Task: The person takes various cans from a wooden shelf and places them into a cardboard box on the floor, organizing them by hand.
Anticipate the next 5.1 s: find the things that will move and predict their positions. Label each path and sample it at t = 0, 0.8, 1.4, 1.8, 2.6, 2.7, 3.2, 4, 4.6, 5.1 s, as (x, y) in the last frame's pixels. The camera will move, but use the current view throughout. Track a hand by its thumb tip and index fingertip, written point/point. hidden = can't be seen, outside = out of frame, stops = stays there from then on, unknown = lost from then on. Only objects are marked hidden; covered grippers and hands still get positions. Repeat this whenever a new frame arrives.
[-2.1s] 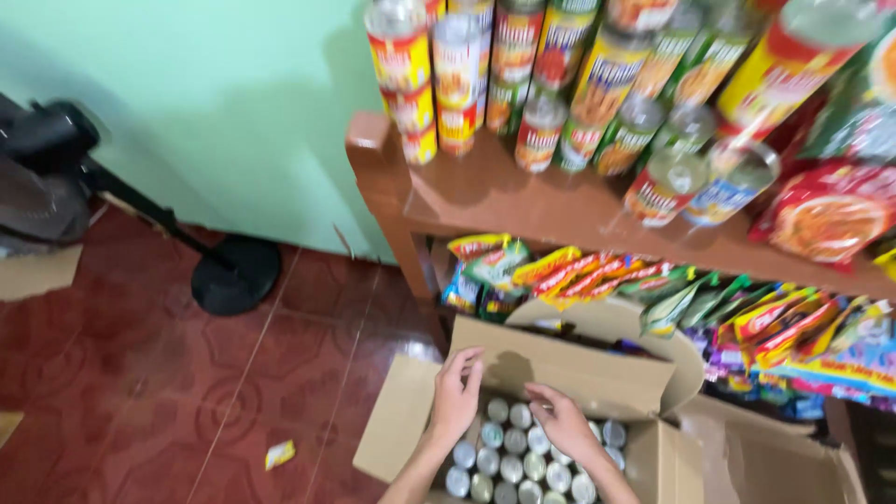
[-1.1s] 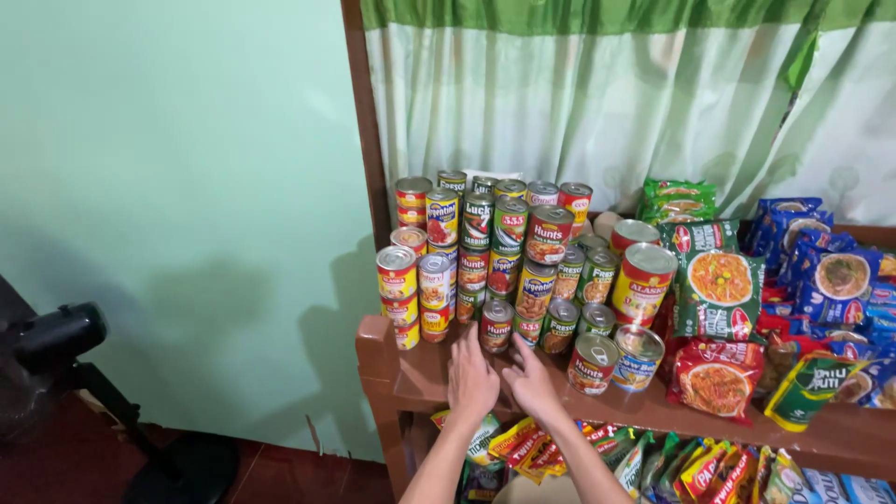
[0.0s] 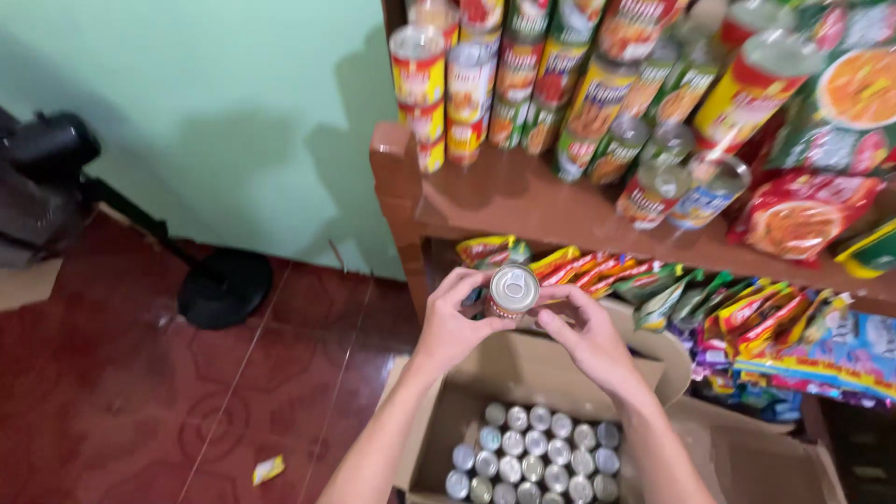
small red Hunt's can: (512, 293) (479, 381) (479, 396) (479, 397) (470, 416) stops
wide red Hunt's pork and beans can: (633, 24) (633, 24) (633, 24) (633, 24) (633, 24) (633, 24) (633, 24) (633, 24) (633, 24) (646, 47)
left hand: (511, 322)/(494, 273) (476, 392)/(473, 370) (474, 398)/(476, 384) (471, 397)/(473, 386) (474, 398)/(460, 386) (469, 404)/(454, 387) (488, 402)/(488, 412) (527, 297)/(520, 307) (563, 195)/(565, 169) (577, 166)/(588, 91)
right hand: (544, 315)/(541, 296) (490, 390)/(488, 380) (490, 433)/(489, 404) (487, 432)/(485, 400) (494, 432)/(485, 400) (493, 432)/(489, 403) (497, 407)/(494, 396) (537, 305)/(528, 289) (608, 146)/(626, 107) (621, 71)/(671, 49)

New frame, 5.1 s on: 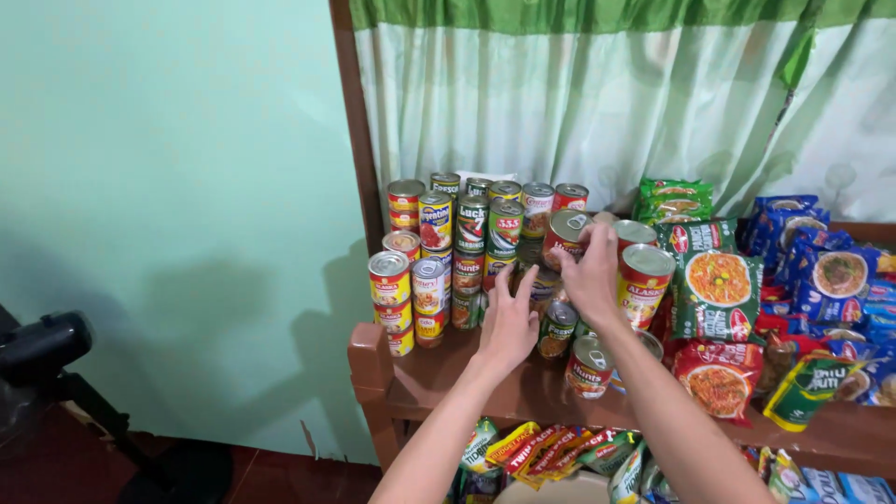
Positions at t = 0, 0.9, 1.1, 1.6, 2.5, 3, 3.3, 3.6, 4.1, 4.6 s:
wide red Hunt's pork and beans can: (567, 238) (607, 333) (604, 328) (600, 349) stops
yellow and blue Argentina can: (543, 288) (532, 296) (526, 320) (531, 416) outside outside outside outside stops
left hand: (533, 318)/(532, 266) (544, 316)/(514, 274) (540, 338)/(507, 296) (533, 440)/(510, 384) outside outside outside outside outside outside
right hand: (554, 252)/(584, 239) (591, 346)/(635, 311) (592, 339)/(636, 308) (560, 428)/(565, 411) outside outside outside outside outside outside

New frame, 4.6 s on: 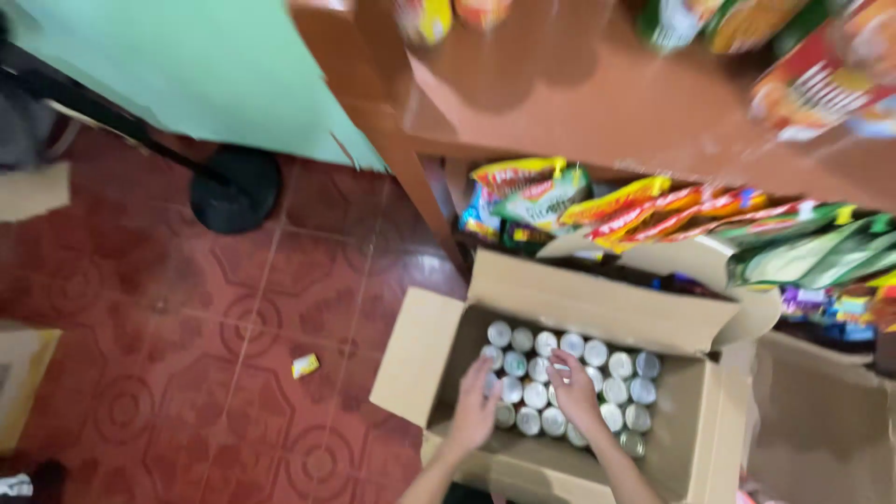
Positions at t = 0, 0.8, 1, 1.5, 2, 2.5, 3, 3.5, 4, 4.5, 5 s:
green 555 sardines can: (678, 20) (678, 20) (678, 20) (678, 20) (634, 140) (625, 213) (536, 394) (463, 407) (465, 418) (486, 444) (489, 444)
left hand: (498, 386)/(489, 359) (624, 337)/(618, 261) (642, 236)/(629, 158) (597, 165)/(586, 102) (610, 174)/(592, 95) (586, 190)/(568, 139) (509, 335)/(503, 303) (476, 384)/(476, 361) (486, 408)/(484, 394) (491, 436)/(492, 412) (483, 442)/(486, 425)
right hand: (548, 366)/(554, 349) (666, 228)/(667, 196) (649, 205)/(688, 146) (601, 188)/(668, 129) (599, 195)/(644, 134) (592, 245)/(638, 192) (558, 348)/(566, 322) (488, 396)/(500, 378) (506, 406)/(503, 395) (497, 453)/(497, 429) (503, 456)/(499, 434)

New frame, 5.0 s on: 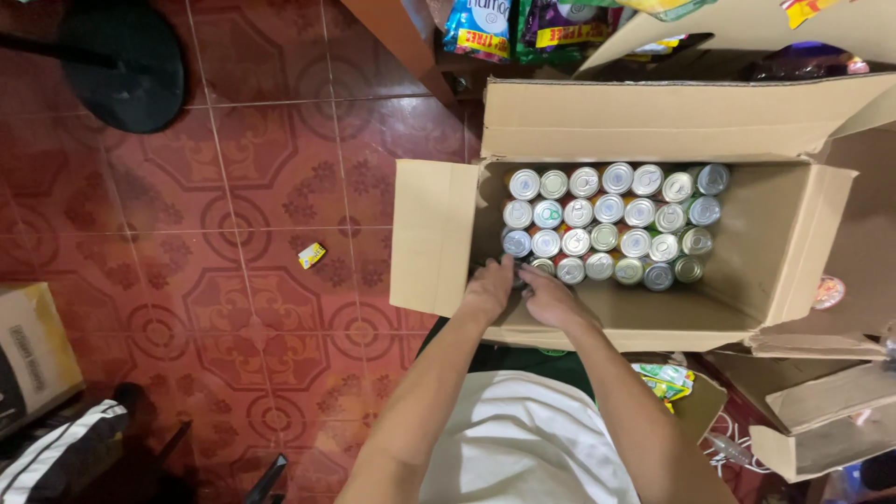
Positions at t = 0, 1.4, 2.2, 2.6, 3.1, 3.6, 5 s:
green 555 sardines can: (514, 279) hidden hidden hidden (486, 343) hidden hidden
left hand: (501, 284)/(501, 267) (489, 279)/(489, 262) (490, 263)/(490, 258) (487, 274)/(494, 256) (499, 218)/(519, 198) (580, 66)/outside unknown
right hand: (528, 290)/(519, 270) (530, 298)/(509, 276) (527, 297)/(508, 279) (524, 299)/(507, 281) (531, 239)/(521, 223) (631, 39)/outside outside

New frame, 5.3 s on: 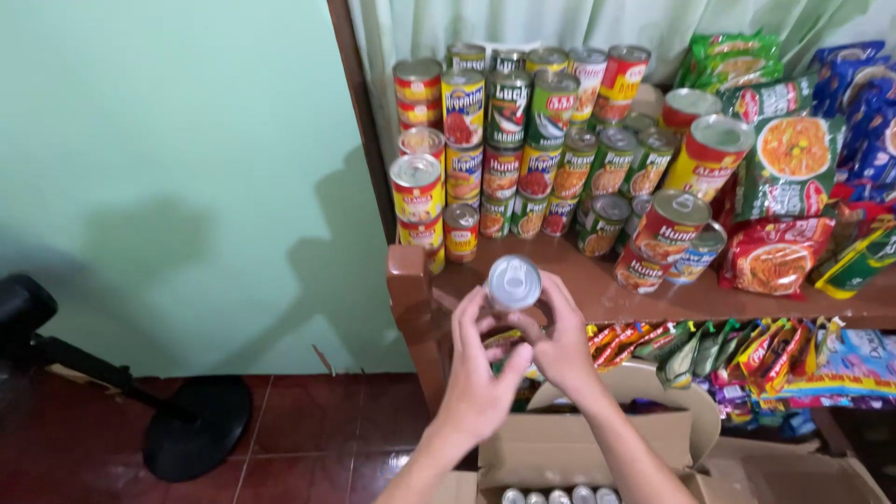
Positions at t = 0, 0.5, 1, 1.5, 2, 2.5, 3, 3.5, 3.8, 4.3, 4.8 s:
white Century tuna can: (512, 286) (519, 443) outside outside outside outside outside stops
green 555 sardines can: (552, 109) (552, 109) (552, 109) (552, 109) (552, 109) (552, 109) (552, 109) (552, 109) (552, 109) (552, 109) (559, 164)
left hand: (527, 351)/(481, 292) (514, 452)/(514, 415) outside outside outside outside/(493, 503) outside outside (518, 426)/(526, 420) (544, 288)/(571, 260) (541, 206)/(533, 155)
right hand: (510, 318)/(521, 272) (542, 463)/(530, 419) outside outside outside outside outside outside (536, 476)/(522, 456) (571, 290)/(563, 269) (565, 224)/(597, 151)

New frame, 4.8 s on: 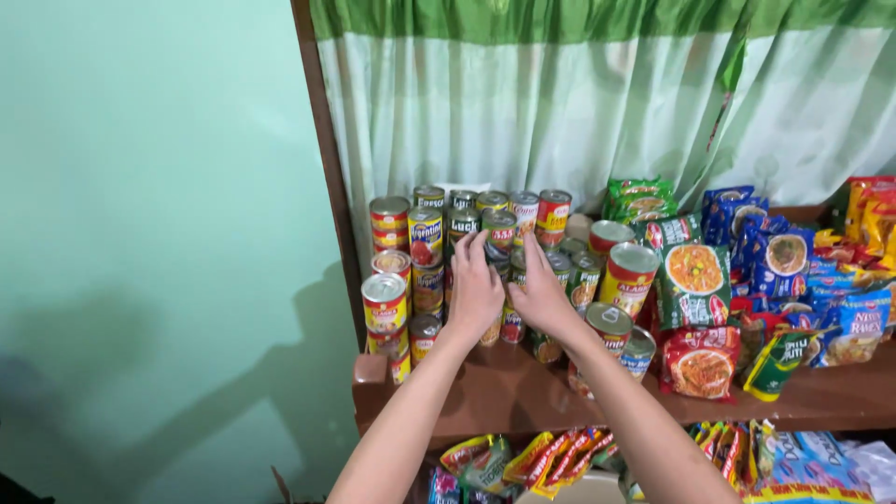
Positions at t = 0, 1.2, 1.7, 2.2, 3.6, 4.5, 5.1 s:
green 555 sardines can: (498, 235) (501, 449) outside outside outside hidden hidden
left hand: (491, 269)/(482, 231) (495, 470)/(477, 477) outside outside outside outside (529, 409)/(532, 370)
right hand: (512, 285)/(531, 229) outside/(522, 444) outside outside outside outside (551, 380)/(554, 341)

